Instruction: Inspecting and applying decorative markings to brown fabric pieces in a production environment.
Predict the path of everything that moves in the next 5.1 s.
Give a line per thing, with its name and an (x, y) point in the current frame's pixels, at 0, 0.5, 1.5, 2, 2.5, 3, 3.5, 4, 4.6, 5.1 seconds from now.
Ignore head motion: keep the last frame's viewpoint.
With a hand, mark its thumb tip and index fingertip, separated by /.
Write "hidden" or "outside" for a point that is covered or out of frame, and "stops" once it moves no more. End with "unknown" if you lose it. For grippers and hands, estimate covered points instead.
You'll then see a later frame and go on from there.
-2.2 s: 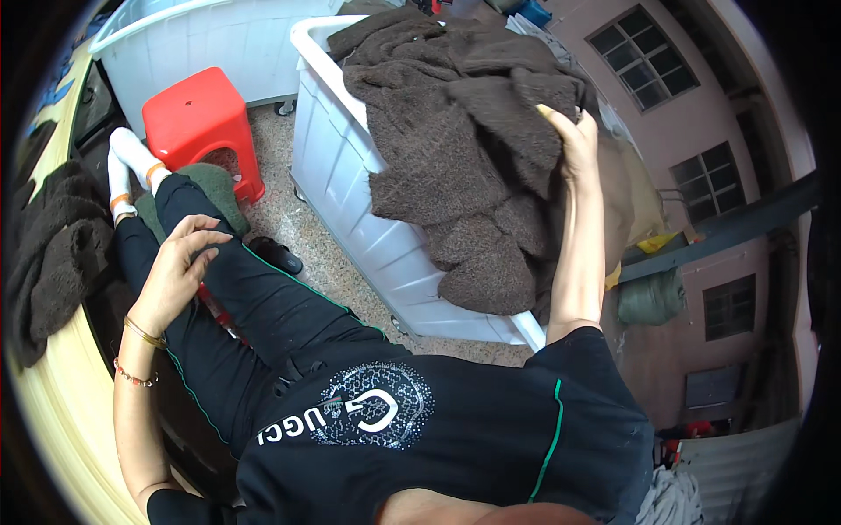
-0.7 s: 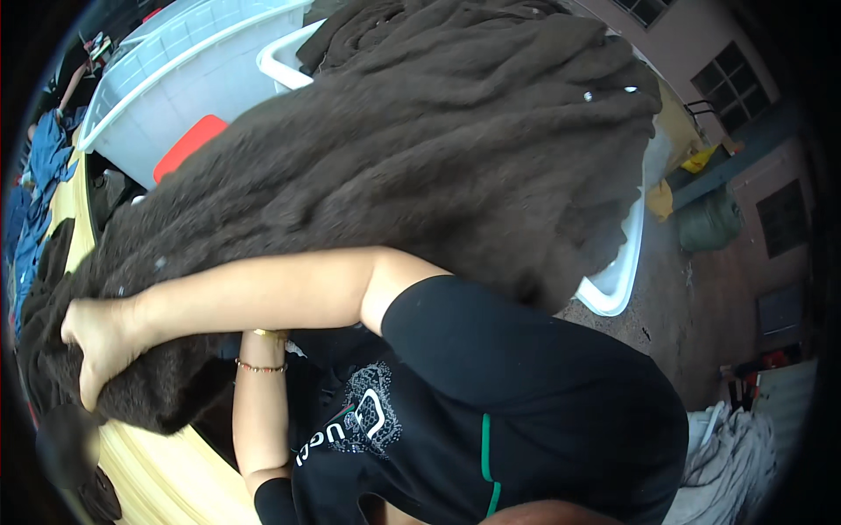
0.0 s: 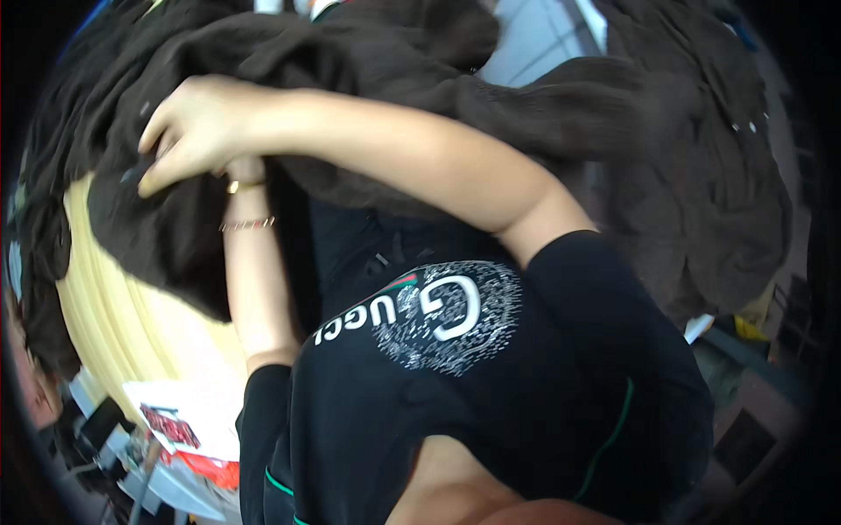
brown knit cardigan with jeweled buttons: (355, 72) (284, 114) (294, 103) (260, 97) (274, 102) (322, 100) (306, 113) (292, 130) (281, 142) (281, 144)
small black thread snips: (320, 74) (466, 82) hidden hidden outside outside outside outside (438, 2) (439, 5)
left hand: (210, 100)/(231, 74) (211, 101)/(226, 78) (269, 165)/(280, 154) (367, 59)/(366, 29) (246, 95)/(265, 86) (290, 72)/(309, 86) (333, 69)/(351, 48) (374, 87)/(375, 64) (347, 80)/(362, 72) (334, 79)/(355, 72)
right hand: (155, 192)/(162, 154) (454, 80)/(452, 83) unknown

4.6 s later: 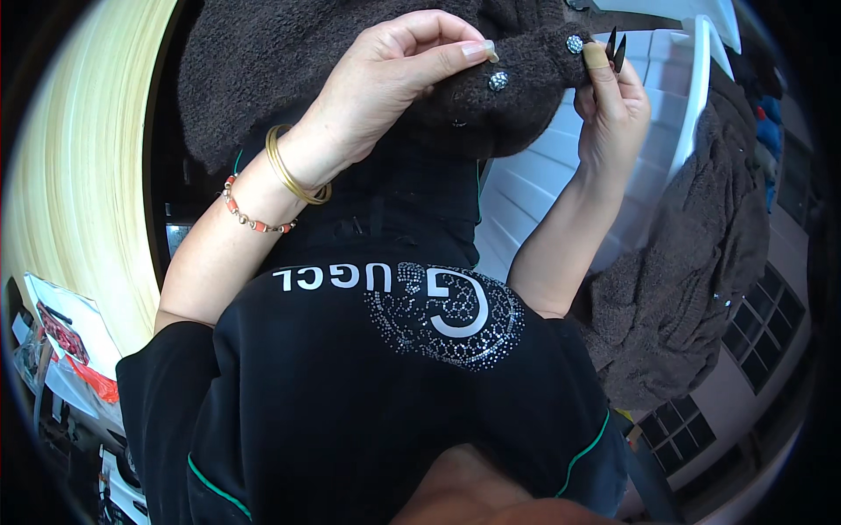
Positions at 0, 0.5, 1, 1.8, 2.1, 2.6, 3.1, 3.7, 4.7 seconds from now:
brown knit cardigan with jeweled buttons: (322, 59) (321, 60) (319, 63) (312, 71) (356, 63) (384, 71) (397, 73) (387, 69) outside
small black thread snips: (615, 51) (612, 53) (616, 56) (605, 60) (659, 63) (671, 84) (736, 118) hidden (778, 162)
left hand: (472, 51)/(489, 50) (456, 35)/(479, 43) (456, 63)/(470, 52) (439, 28)/(456, 31) (494, 153)/(466, 149) (500, 151)/(506, 142) (491, 178)/(485, 154) (516, 193)/(545, 166) (663, 150)/(693, 25)
right hand: (591, 50)/(585, 44) (586, 52)/(582, 44) (592, 54)/(586, 51) (583, 58)/(579, 53) (645, 59)/(636, 65) (672, 63)/(665, 61) (746, 101)/(737, 99) (750, 103)/(741, 93) (757, 141)/(748, 109)

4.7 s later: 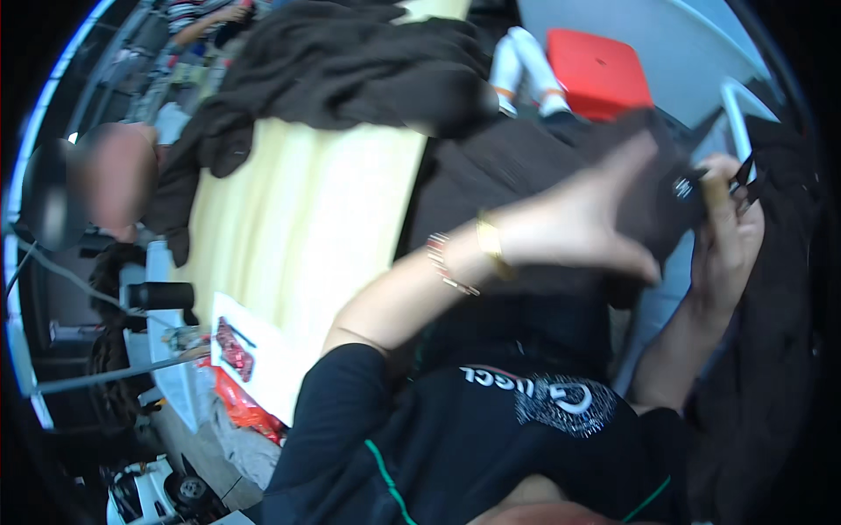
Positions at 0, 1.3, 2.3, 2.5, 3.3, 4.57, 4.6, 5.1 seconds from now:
brown knit cardigan with jeweled buttons: (539, 171) (404, 56) (404, 56) (404, 56) (404, 56) hidden hidden hidden
brown knit cardigan with jeweled buttons: hidden (560, 214) (454, 145) (501, 164) (574, 211) (580, 213) (583, 211) (589, 216)
small black thread snips: (740, 177) (664, 236) (643, 242) (641, 241) (676, 180) (635, 146) (640, 143) (656, 147)
left hand: (650, 235)/(649, 149) (535, 231)/(552, 208) (348, 63)/(358, 64) (452, 106)/(448, 86) (555, 204)/(590, 195) (574, 238)/(584, 225) (576, 240)/(583, 224) (573, 241)/(576, 207)
right hand: (716, 181)/(706, 165) (658, 232)/(644, 228) (624, 242)/(625, 234) (622, 239)/(622, 241) (645, 180)/(633, 183) (627, 136)/(611, 143) (631, 134)/(616, 139) (655, 154)/(635, 154)

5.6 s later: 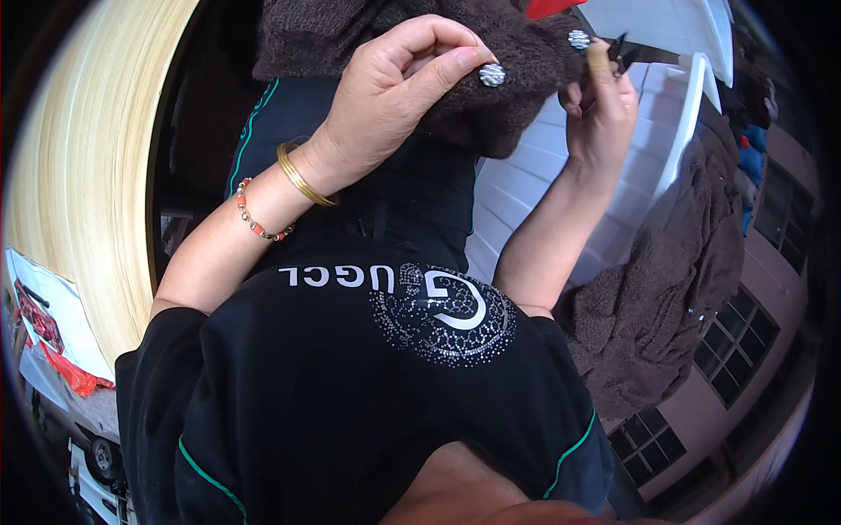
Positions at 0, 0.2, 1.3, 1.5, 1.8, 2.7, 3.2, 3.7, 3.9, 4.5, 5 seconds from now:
brown knit cardigan with jeweled buttons: (493, 85) (474, 84) (464, 110) (462, 112) (463, 118) (460, 124) (489, 91) (511, 90) (510, 97) (523, 93) (497, 112)
small black thread snips: (620, 56) (576, 60) (536, 91) (534, 91) (529, 95) (520, 104) (542, 60) (594, 72) (610, 78) (617, 92) (564, 97)
left hand: (467, 64)/(484, 56) (465, 51)/(479, 42) (480, 63)/(489, 57) (480, 61)/(491, 55) (482, 60)/(490, 55) (482, 64)/(489, 64) (467, 20)/(493, 22) (471, 88)/(493, 87) (479, 101)/(505, 73) (493, 120)/(513, 94) (484, 90)/(500, 83)
right hand: (597, 51)/(582, 41) (559, 61)/(560, 37) (505, 105)/(500, 64) (502, 105)/(497, 66) (498, 114)/(493, 72) (499, 119)/(484, 88) (525, 64)/(515, 49) (571, 59)/(562, 74) (586, 60)/(574, 70) (609, 84)/(595, 85) (546, 108)/(560, 75)

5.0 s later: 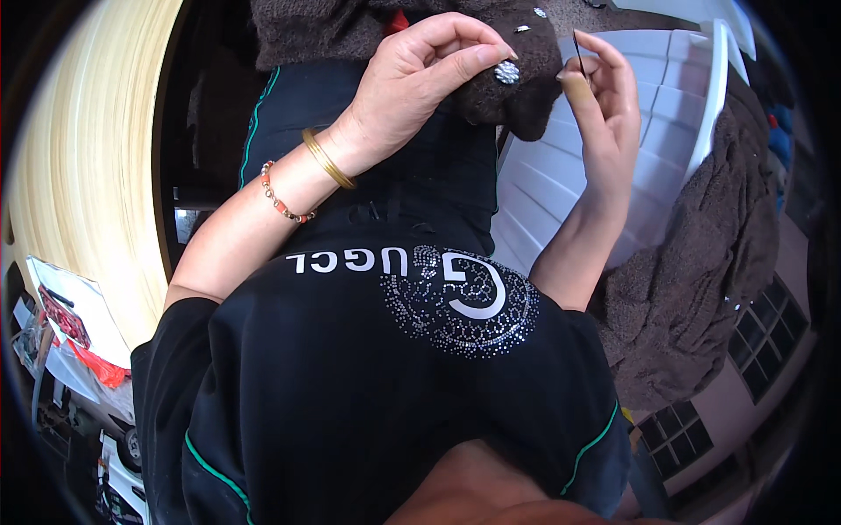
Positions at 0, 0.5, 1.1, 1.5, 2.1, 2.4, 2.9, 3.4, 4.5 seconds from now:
brown knit cardigan with jeweled buttons: (506, 79) (487, 92) (482, 102) (480, 107) (481, 109) (483, 114) (518, 80) (534, 62) (531, 78)
small black thread snips: (580, 60) (547, 87) (544, 101) (542, 106) (546, 109) (544, 113) (567, 65) (635, 57) (645, 75)
left hand: (488, 56)/(506, 48) (493, 60)/(507, 54) (493, 66)/(503, 63) (501, 69)/(510, 66) (504, 73)/(515, 70) (507, 77)/(516, 74) (498, 29)/(513, 37) (515, 78)/(531, 78) (521, 122)/(543, 60)
right hand: (561, 73)/(573, 37) (531, 105)/(528, 63) (525, 114)/(515, 74) (523, 118)/(511, 86) (527, 118)/(516, 85) (528, 121)/(515, 92) (541, 67)/(538, 50) (611, 43)/(602, 54) (624, 56)/(617, 70)

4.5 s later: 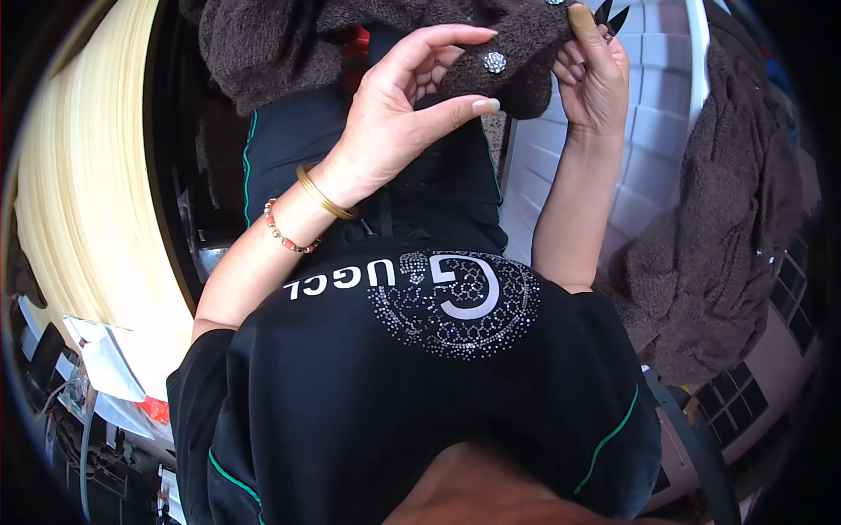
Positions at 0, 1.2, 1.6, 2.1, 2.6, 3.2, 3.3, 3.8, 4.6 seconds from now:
brown knit cardigan with jeweled buttons: (486, 59) (471, 83) (461, 95) (464, 102) (468, 109) (467, 110) (470, 97) outside hidden
small black thread snips: (610, 22) (516, 82) (519, 92) (524, 88) (524, 97) (519, 103) (517, 106) (523, 83) (602, 74)
left hand: (484, 108)/(488, 36) (462, 63)/(462, 52) (469, 66)/(471, 53) (473, 64)/(473, 55) (470, 74)/(470, 66) (469, 81)/(471, 72) (466, 81)/(465, 72) outside unknown
right hand: (582, 8)/(578, 25) (503, 95)/(490, 53) (506, 105)/(487, 68) (514, 100)/(495, 63) (515, 113)/(492, 80) (511, 116)/(490, 85) (511, 115)/(491, 86) (507, 102)/(503, 59) (589, 68)/(582, 54)

